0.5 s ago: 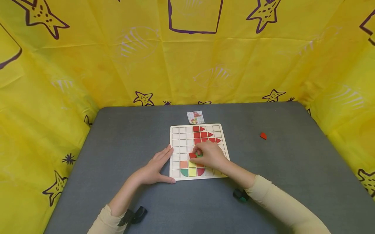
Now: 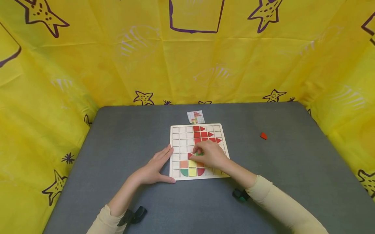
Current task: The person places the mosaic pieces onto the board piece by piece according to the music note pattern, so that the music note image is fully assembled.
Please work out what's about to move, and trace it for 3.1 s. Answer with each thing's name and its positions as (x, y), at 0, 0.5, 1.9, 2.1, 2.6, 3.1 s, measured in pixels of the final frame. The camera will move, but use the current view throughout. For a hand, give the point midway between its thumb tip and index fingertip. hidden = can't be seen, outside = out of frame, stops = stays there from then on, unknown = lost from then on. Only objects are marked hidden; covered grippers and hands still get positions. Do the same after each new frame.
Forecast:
red triangular mosaic piece: (264, 136) (264, 136) (252, 138) (251, 138) (232, 139) hidden
right hand: (191, 157) (231, 142) (253, 139) (253, 139) (232, 141) unknown

